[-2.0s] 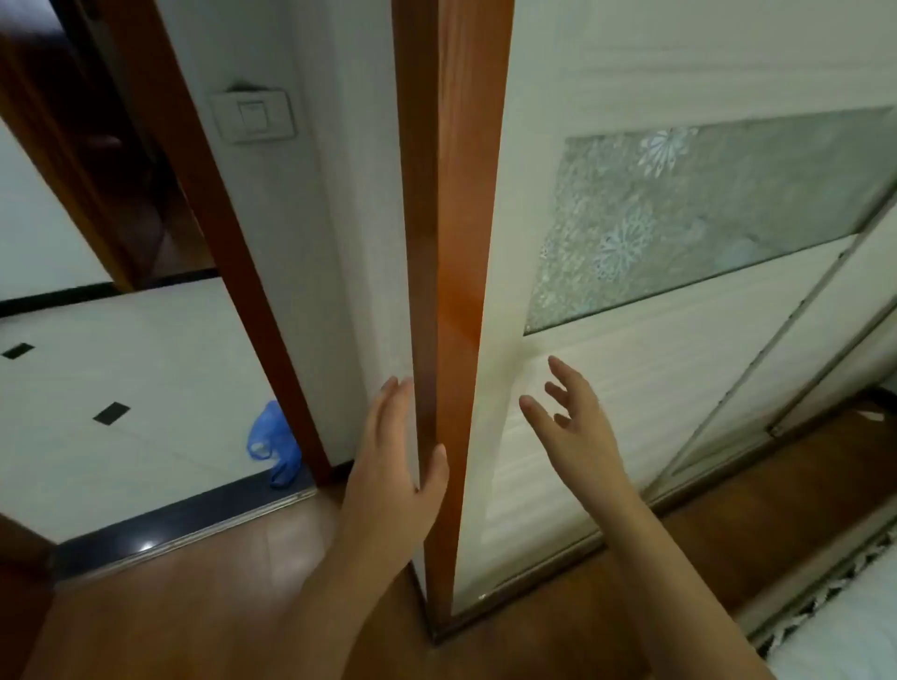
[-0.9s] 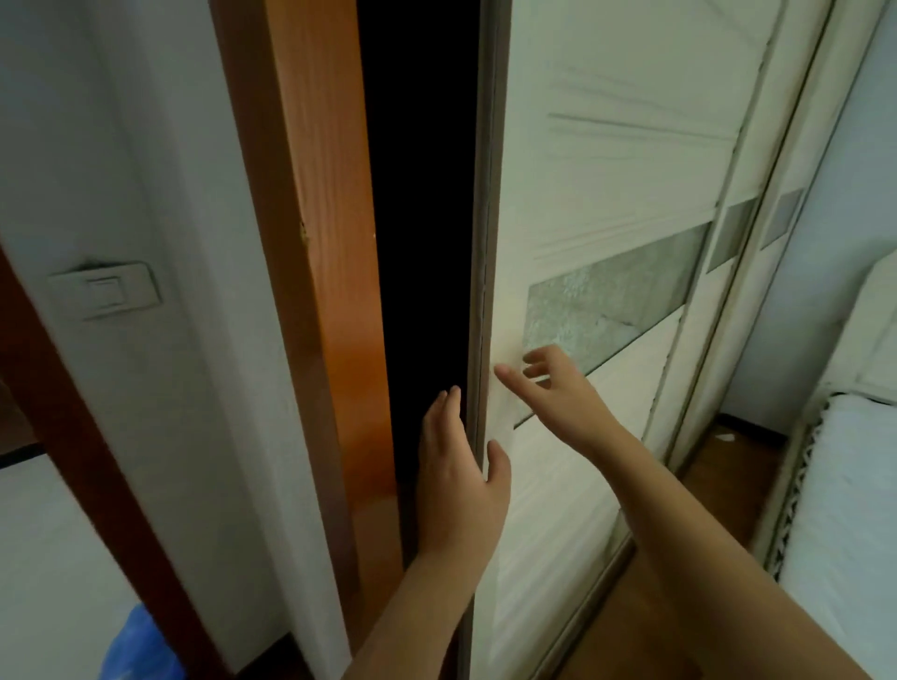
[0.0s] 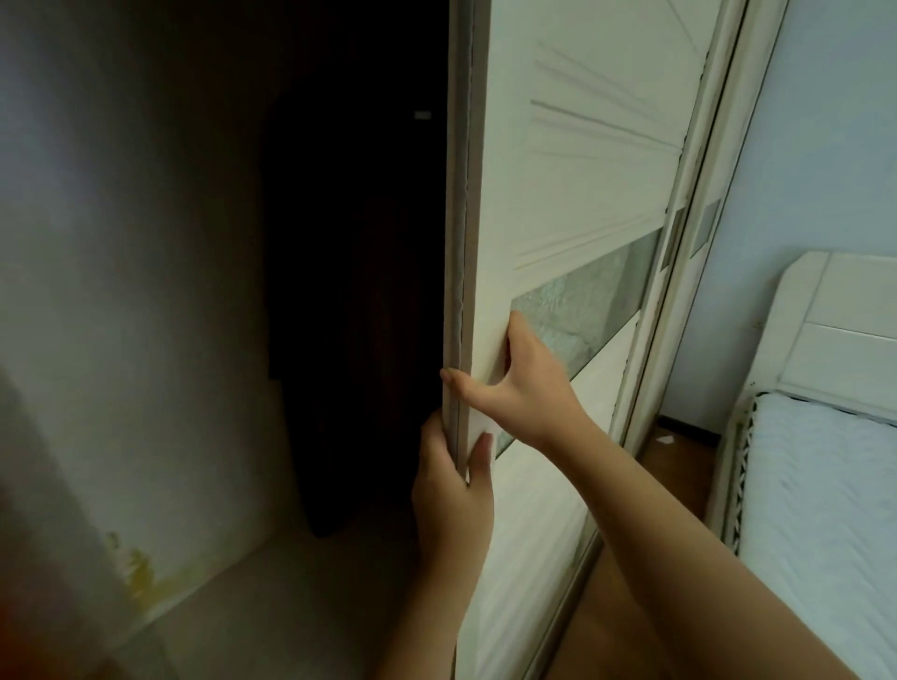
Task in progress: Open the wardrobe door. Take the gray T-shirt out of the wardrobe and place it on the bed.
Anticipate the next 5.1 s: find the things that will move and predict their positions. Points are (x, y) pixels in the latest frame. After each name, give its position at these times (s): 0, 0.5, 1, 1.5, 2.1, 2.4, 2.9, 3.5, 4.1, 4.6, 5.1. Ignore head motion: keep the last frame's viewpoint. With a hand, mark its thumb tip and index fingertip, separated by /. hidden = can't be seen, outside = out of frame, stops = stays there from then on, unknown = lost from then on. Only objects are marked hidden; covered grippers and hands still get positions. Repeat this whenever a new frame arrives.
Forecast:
white sliding wardrobe door: (568, 306) (648, 241) (681, 217) (697, 206) (707, 199) (673, 78) stops
gray T-shirt on blue hanger: (371, 308) (371, 308) (371, 308) (371, 308) (371, 308) (371, 308) (417, 290) (414, 277) (448, 277) (549, 360) (692, 518)
left hand: (504, 427)/(447, 397) (590, 343)/(544, 334) (617, 316)/(587, 304) (633, 301)/(601, 298) (608, 314)/(593, 294) (517, 288)/(511, 280) (380, 241)/(376, 232) (368, 214)/(371, 204) (408, 140)/(391, 123) (495, 172)/(482, 169) (655, 324)/(649, 327)
right hand: (438, 368)/(482, 338) (549, 301)/(563, 283) (597, 275)/(606, 256) (610, 267)/(617, 253) (609, 272)/(625, 269) (587, 252)/(592, 237) (513, 116)/(527, 86) (511, 71)/(513, 78) (587, 71)/(590, 80) (727, 180)/(727, 188) outside

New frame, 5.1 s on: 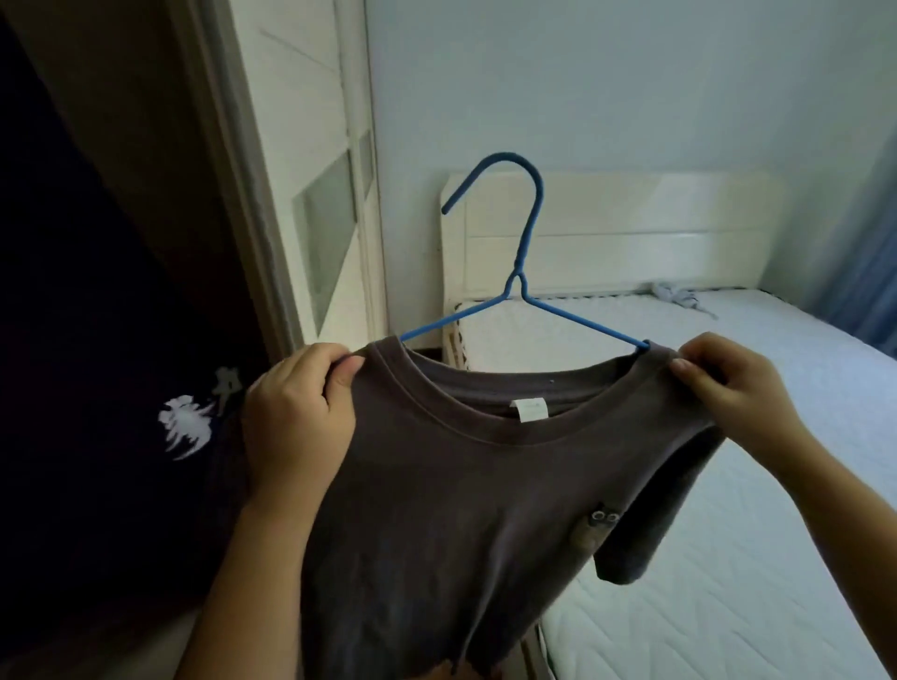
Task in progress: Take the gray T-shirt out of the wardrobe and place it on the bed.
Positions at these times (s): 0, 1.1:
gray T-shirt on blue hanger: (469, 519) outside
left hand: (350, 358)/(345, 362) outside
right hand: (664, 362)/(669, 370) outside

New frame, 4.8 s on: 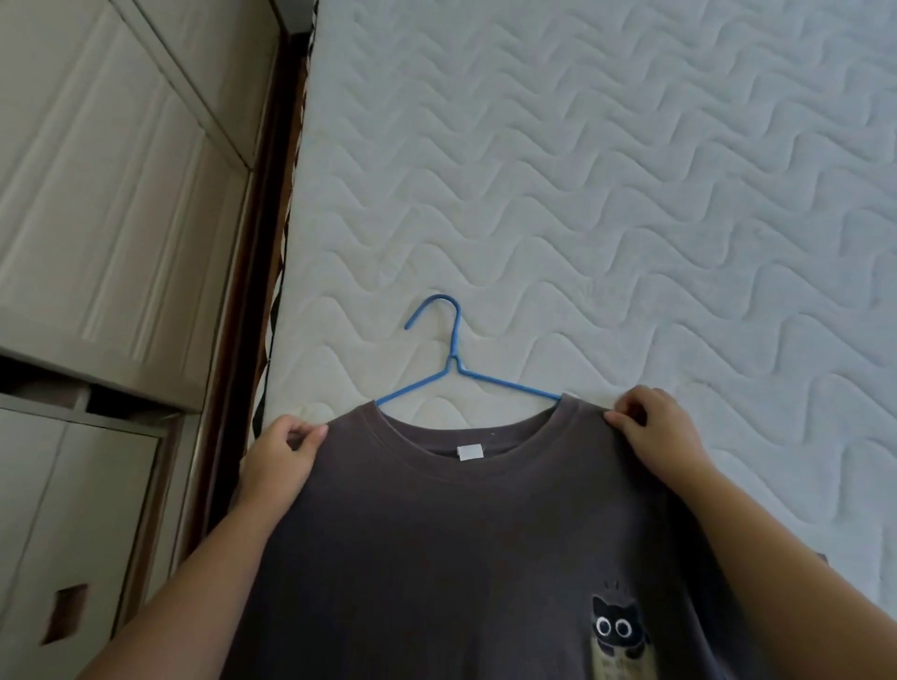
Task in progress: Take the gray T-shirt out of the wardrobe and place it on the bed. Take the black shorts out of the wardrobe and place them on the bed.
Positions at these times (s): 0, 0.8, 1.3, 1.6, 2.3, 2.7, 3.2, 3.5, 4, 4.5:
gray T-shirt on blue hanger: (476, 582) outside stops
left hand: (320, 425)/(311, 434) outside unknown
right hand: (607, 414)/(616, 415) outside unknown

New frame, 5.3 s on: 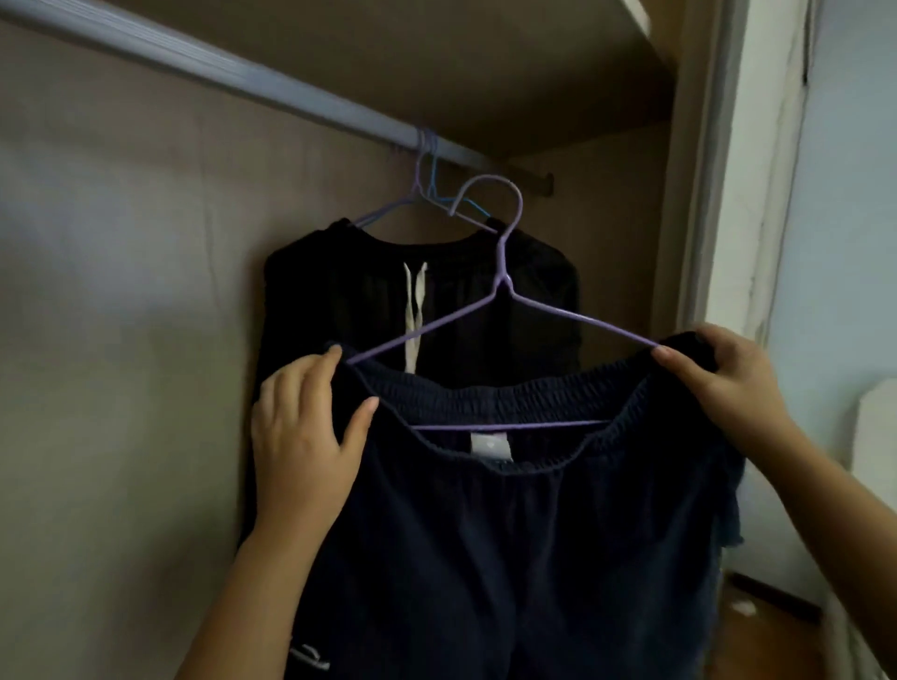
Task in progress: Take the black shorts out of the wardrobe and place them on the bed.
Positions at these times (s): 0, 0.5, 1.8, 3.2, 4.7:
black shorts on purple hanger: (512, 547) outside hidden hidden hidden
left hand: (366, 389)/(329, 350) (609, 611)/(588, 600) unknown
right hand: (642, 347)/(666, 361) outside unknown

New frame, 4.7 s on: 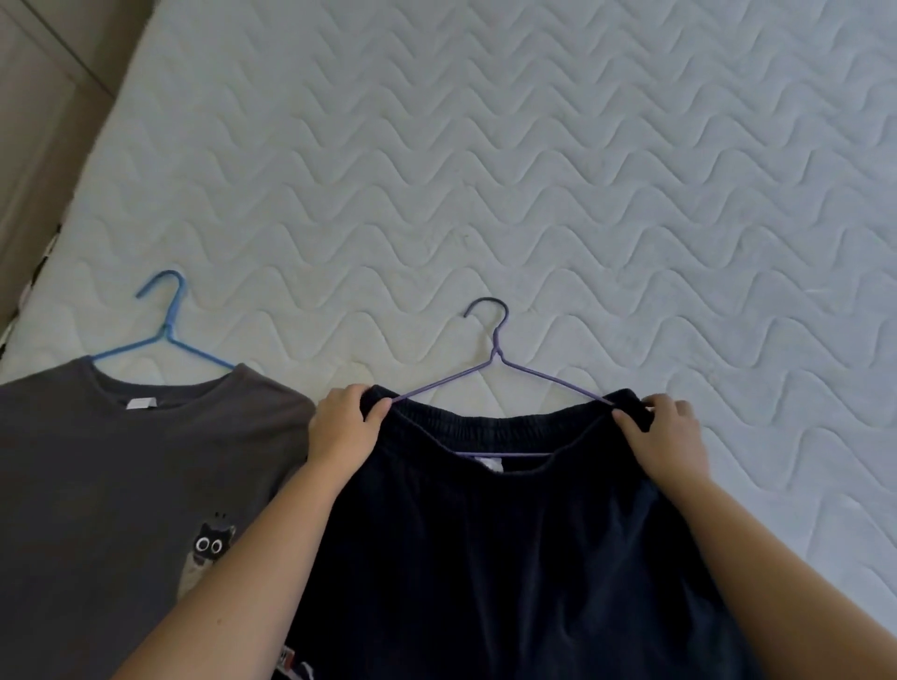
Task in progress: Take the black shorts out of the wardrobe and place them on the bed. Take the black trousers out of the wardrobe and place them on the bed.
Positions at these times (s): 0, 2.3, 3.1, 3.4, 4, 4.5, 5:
black shorts on purple hanger: (505, 561) (398, 565) stops
right hand: (615, 411)/(645, 402) outside unknown

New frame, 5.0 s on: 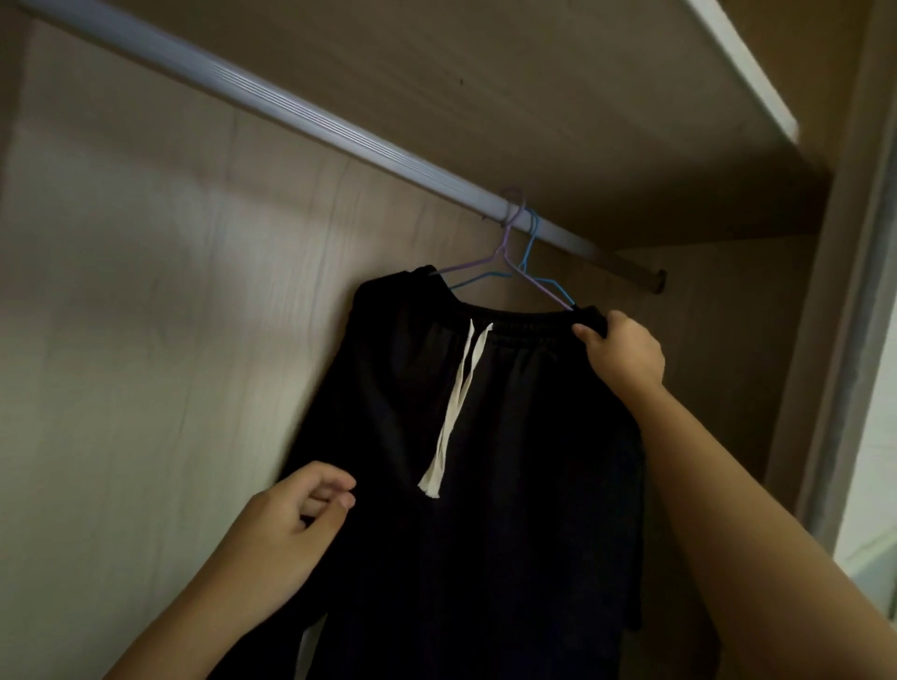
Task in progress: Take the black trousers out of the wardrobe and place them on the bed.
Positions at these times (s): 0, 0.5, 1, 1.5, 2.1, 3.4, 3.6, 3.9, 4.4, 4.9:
black drawstring trousers on purple hanger: (469, 491) (463, 492) (444, 638) outside hidden hidden hidden hidden hidden hidden
left hand: (346, 498)/(371, 491) (332, 503)/(348, 497) (300, 589)/(316, 566) outside unknown
right hand: (579, 321)/(596, 334) (575, 305)/(593, 321) (618, 489)/(632, 495) unknown

